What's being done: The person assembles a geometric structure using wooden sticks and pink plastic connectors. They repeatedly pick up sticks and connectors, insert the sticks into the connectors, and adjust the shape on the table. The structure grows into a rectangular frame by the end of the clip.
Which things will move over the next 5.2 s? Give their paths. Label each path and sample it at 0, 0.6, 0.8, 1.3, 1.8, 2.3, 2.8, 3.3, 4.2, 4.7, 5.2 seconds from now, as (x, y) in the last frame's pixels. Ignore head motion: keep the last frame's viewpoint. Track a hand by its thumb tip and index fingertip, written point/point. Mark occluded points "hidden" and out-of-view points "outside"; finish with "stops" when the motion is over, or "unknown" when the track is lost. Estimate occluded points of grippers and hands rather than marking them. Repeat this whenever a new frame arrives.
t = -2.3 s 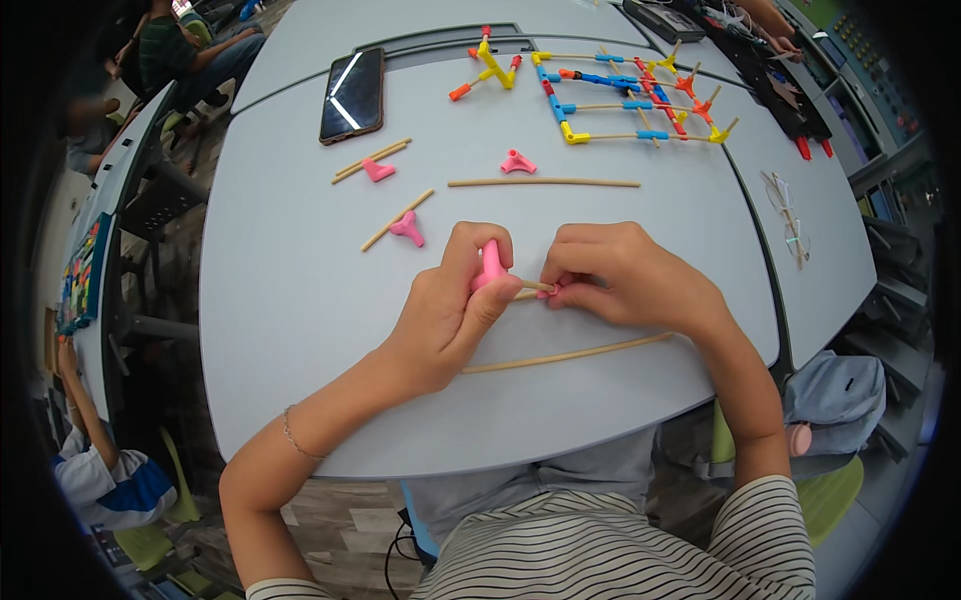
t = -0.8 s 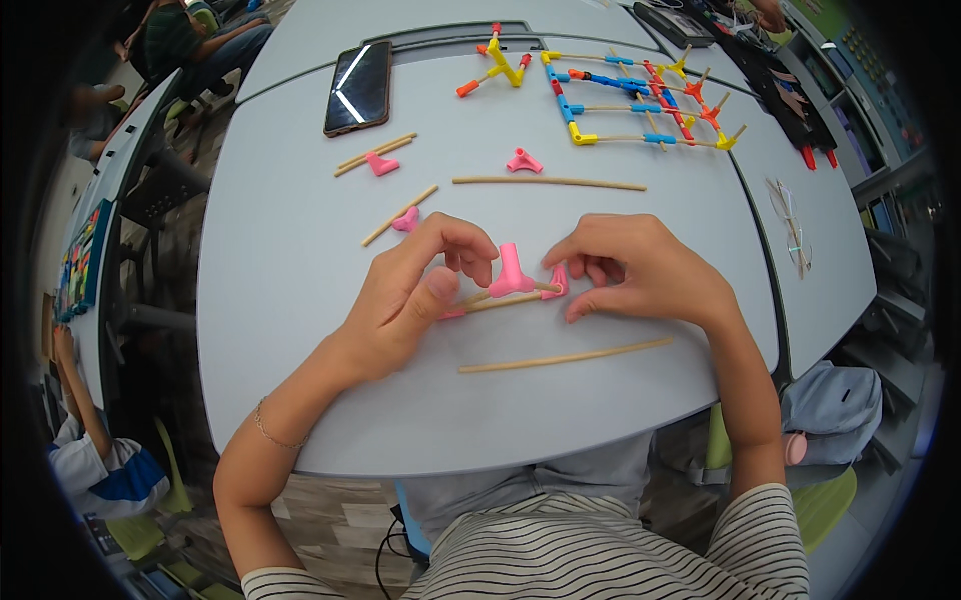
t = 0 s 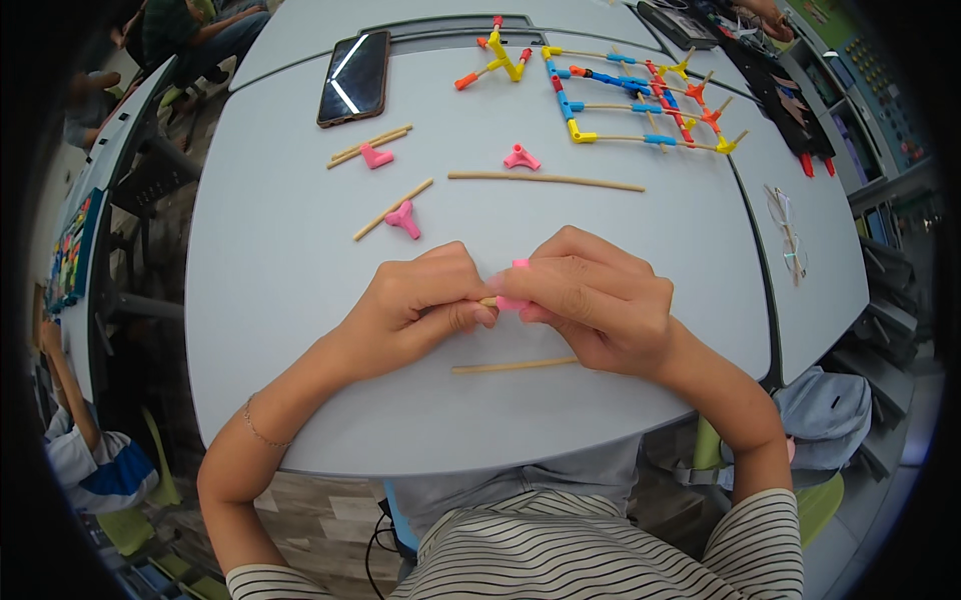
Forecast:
triangle frame of wooden sticks and pink connectors: (505, 300) (509, 278) (511, 281) (507, 280) (595, 235) (679, 213) (699, 208) stops
pink three-way connector: (402, 219) (402, 219) (402, 219) (402, 219) (402, 219) (400, 221) (449, 247) (452, 254) (492, 259) (452, 255) (452, 270)
pink three-way connector: (520, 157) (520, 157) (520, 157) (520, 157) (520, 157) (520, 157) (527, 153) (500, 220) (523, 241) (535, 234) (535, 232)
left hand: (487, 315)/(490, 314) (450, 326)/(454, 275) (443, 324)/(447, 289) (440, 306)/(444, 290) (424, 251)/(421, 226) (411, 234)/(409, 204) (446, 253)/(456, 236) (450, 272)/(452, 260) (477, 278)/(486, 249) (450, 277)/(438, 250) (444, 279)/(443, 258)
right hand: (518, 306)/(496, 266) (586, 303)/(575, 246) (573, 304)/(564, 272) (569, 298)/(567, 281) (644, 250)/(638, 232) (736, 201)/(728, 178) (522, 158)/(524, 142) (504, 225)/(519, 215) (528, 264)/(524, 230) (539, 249)/(541, 228) (546, 241)/(543, 224)

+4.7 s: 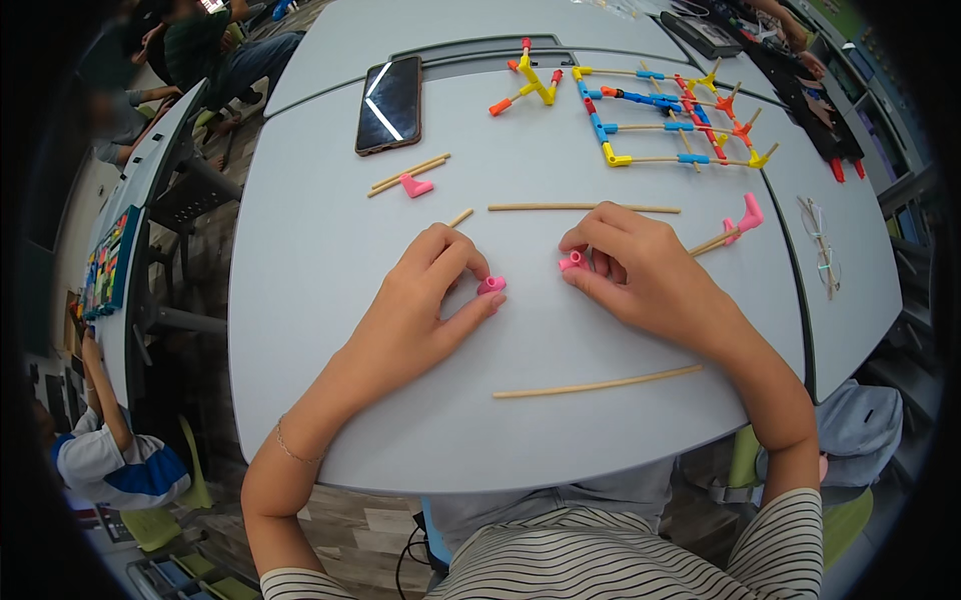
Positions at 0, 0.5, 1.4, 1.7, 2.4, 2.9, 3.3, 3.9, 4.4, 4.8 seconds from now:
pink three-way connector: (493, 285) (491, 301) (469, 309) stops
pink three-way connector: (572, 261) (572, 260) (578, 263) (578, 263) (573, 263) (586, 252) (588, 270) (589, 279) (585, 277) (581, 271)
pink three-way connector: (414, 186) (414, 186) (419, 183) (431, 203) (410, 205) (483, 253) (547, 297) (547, 302) (538, 298) (553, 305)
left hand: (491, 304)/(479, 279) (485, 307)/(484, 287) (410, 209)/(407, 206) (404, 198)/(401, 192) (410, 219)/(409, 203) (540, 309)/(541, 296) (546, 317)/(543, 287) (527, 314)/(532, 292) (529, 317)/(532, 285) (538, 315)/(557, 287)
right hand: (577, 276)/(578, 256) (583, 268)/(580, 251) (439, 188)/(441, 173) (440, 197)/(451, 189) (586, 259)/(584, 242) (602, 250)/(583, 237) (605, 271)/(581, 263) (599, 284)/(585, 269) (591, 288)/(583, 273) (591, 277)/(579, 260)

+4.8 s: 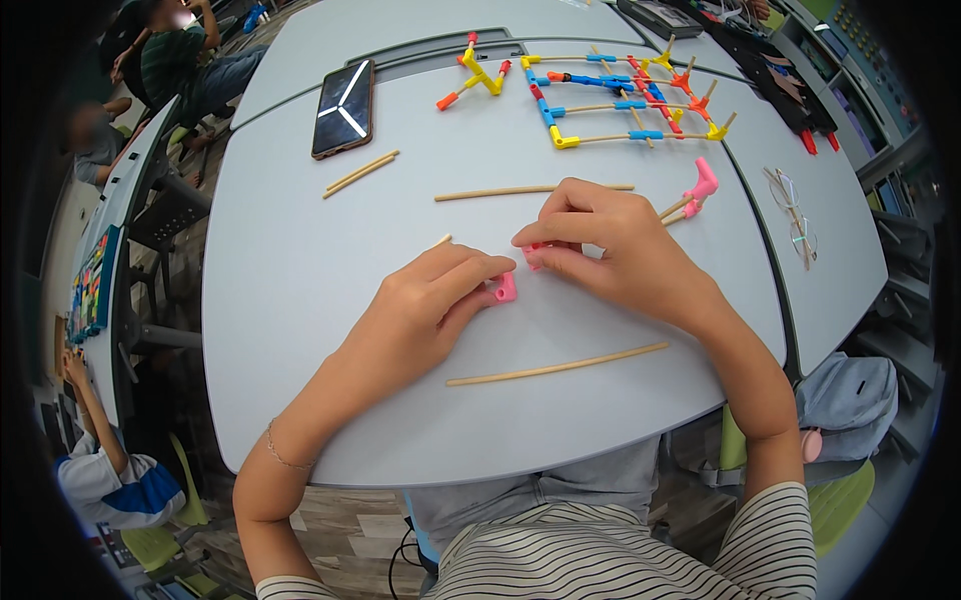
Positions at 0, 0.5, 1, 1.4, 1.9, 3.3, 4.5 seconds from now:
pink three-way connector: (533, 253) (503, 292) (500, 298) (533, 274) (565, 264) (533, 271) (588, 221)
pink three-way connector: (503, 288) (489, 279) (481, 288) (479, 299) (475, 298) (475, 298) (462, 253)
short wooden stick: (444, 240) (444, 240) (444, 240) (444, 240) (429, 252) (499, 282) (526, 242)
left hand: (492, 301)/(508, 271) (477, 279)/(487, 244) (465, 296)/(472, 273) (470, 305)/(476, 291) (414, 265)/(397, 262) (469, 287)/(486, 271) (454, 267)/(463, 251)
right hand: (543, 258)/(530, 243) (512, 285)/(494, 270) (514, 305)/(501, 273) (548, 288)/(547, 270) (579, 272)/(576, 260) (533, 284)/(528, 260) (590, 230)/(584, 216)

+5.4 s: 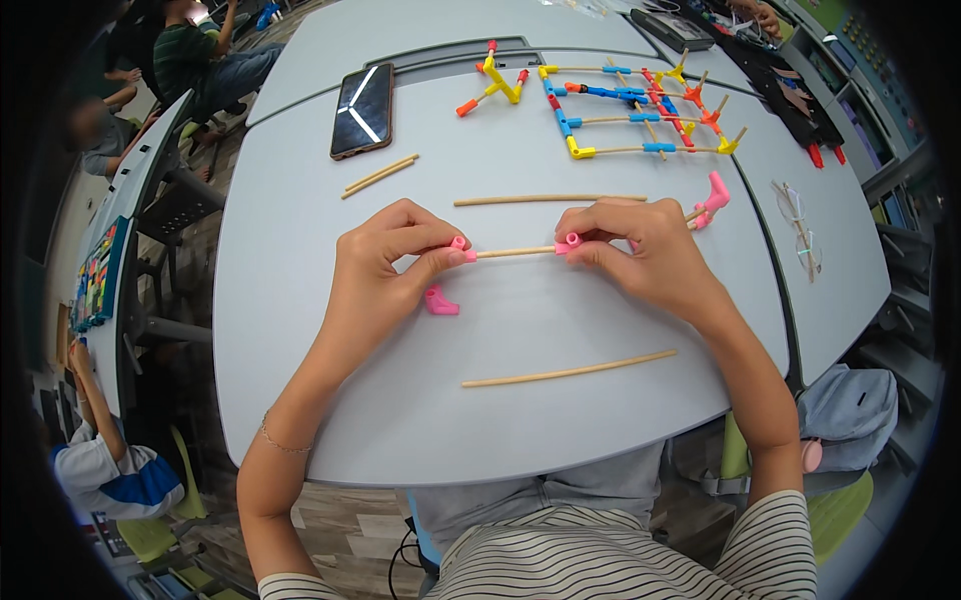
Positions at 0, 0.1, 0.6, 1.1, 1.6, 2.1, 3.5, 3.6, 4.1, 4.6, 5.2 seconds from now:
pink three-way connector: (571, 243) (567, 243) (563, 260) (564, 258) (564, 254) hidden (559, 268) stops
pink three-way connector: (461, 249) (463, 251) (460, 275) (463, 277) (462, 276) (464, 276) (461, 286) (465, 276) stops
short wooden stick: (517, 252) (516, 254) (513, 268) (515, 270) (516, 269) (507, 274) (509, 281) (513, 272) stops
short wooden stick: (378, 178) (378, 178) (378, 178) (381, 178) (396, 194) (530, 252) (475, 268) (482, 255) stops
short wooden stick: (381, 172) (381, 172) (381, 172) (381, 172) (381, 172) (381, 172) (381, 172) (381, 171) (464, 175) (590, 213) (578, 248)
left hand: (457, 255)/(464, 244) (457, 259)/(464, 248) (393, 208)/(389, 206) (361, 198)/(355, 188) (371, 205)/(367, 202) (476, 296)/(469, 262) (456, 297)/(455, 281) (458, 290)/(457, 275) (458, 286)/(456, 270) (456, 287)/(452, 275) (455, 288)/(450, 276)
right hand: (570, 251)/(569, 235) (572, 254)/(567, 238) (573, 271)/(567, 252) (568, 286)/(570, 250) (572, 243)/(573, 207) (532, 264)/(518, 265) (466, 186)/(463, 172) (419, 164)/(418, 153) (491, 178)/(485, 168) (592, 243)/(586, 234) (566, 269)/(561, 253)

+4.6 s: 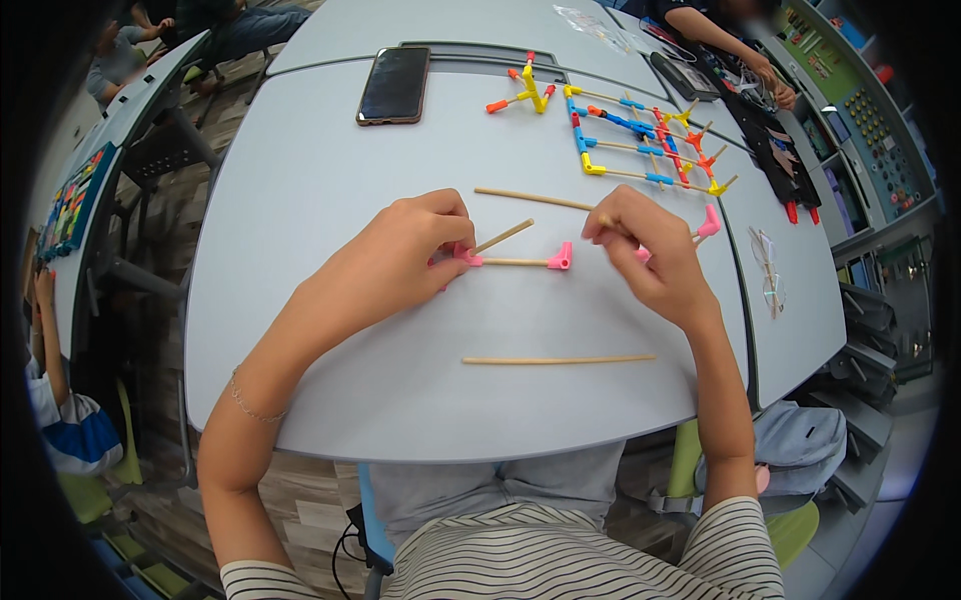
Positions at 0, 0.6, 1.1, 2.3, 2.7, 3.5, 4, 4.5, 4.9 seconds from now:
pink three-way connector: (442, 283) (442, 283) (442, 283) (442, 283) (438, 271) (550, 283) (625, 205) (566, 245) (565, 251)
pink three-way connector: (562, 258) (558, 264) (562, 262) (555, 263) (563, 251) (567, 249) (570, 247) (578, 309) (573, 310)
pink three-way connector: (470, 256) (469, 259) (471, 259) (472, 259) (480, 223) (492, 222) hidden hidden hidden
short wooden stick: (515, 262) (514, 264) (516, 264) (515, 264) (525, 241) (528, 236) (539, 257) (541, 298) (538, 297)
short wooden stick: (503, 237) (499, 238) (501, 238) (505, 238) (513, 208) (521, 207) (505, 249) (534, 266) (533, 267)
short wooden stick: (607, 220) (583, 252) (584, 232) (555, 236) (564, 219) (572, 217) (551, 246) (576, 286) (566, 284)
left hand: (464, 268)/(462, 257) (464, 269)/(461, 257) (465, 269)/(461, 256) (464, 268)/(464, 249) (432, 284)/(431, 257) (509, 265)/(527, 192) (499, 260)/(513, 249) (514, 272)/(528, 260) (515, 273)/(528, 263)
right hand: (599, 248)/(596, 240) (568, 269)/(565, 254) (571, 236)/(579, 239) (544, 252)/(562, 249) (564, 238)/(574, 221) (554, 284)/(532, 258) (651, 216)/(619, 174) (575, 256)/(572, 219) (571, 258)/(567, 233)

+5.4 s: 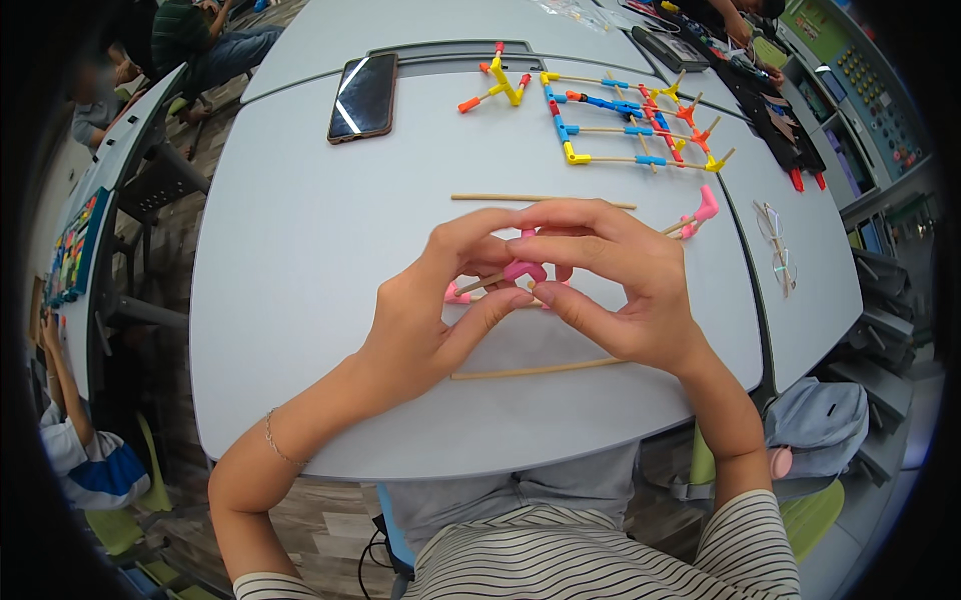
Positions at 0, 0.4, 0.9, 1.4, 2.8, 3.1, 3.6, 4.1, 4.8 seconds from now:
pink three-way connector: (526, 265) (509, 264) (498, 258) (494, 260) (491, 262) (491, 264) (494, 270) (496, 268) (514, 273)
pink three-way connector: (560, 300) (555, 290) (553, 278) (550, 274) (567, 279) (568, 278) (556, 282) stops
pink three-way connector: (455, 294) (448, 294) (441, 294) (435, 299) hidden hidden hidden (438, 291) (444, 298)
left hand: (509, 284)/(522, 241) (495, 277)/(532, 210) (487, 271)/(508, 232) (476, 271)/(490, 239) (480, 276)/(481, 240) (484, 275)/(478, 245) (485, 290)/(486, 252) (496, 289)/(504, 260) (498, 295)/(508, 273)
right hand: (542, 285)/(522, 245) (526, 287)/(505, 242) (523, 283)/(519, 244) (527, 278)/(519, 251) (526, 280)/(518, 261) (528, 280)/(521, 261) (525, 284)/(519, 258) (524, 287)/(517, 254) (512, 282)/(495, 251)

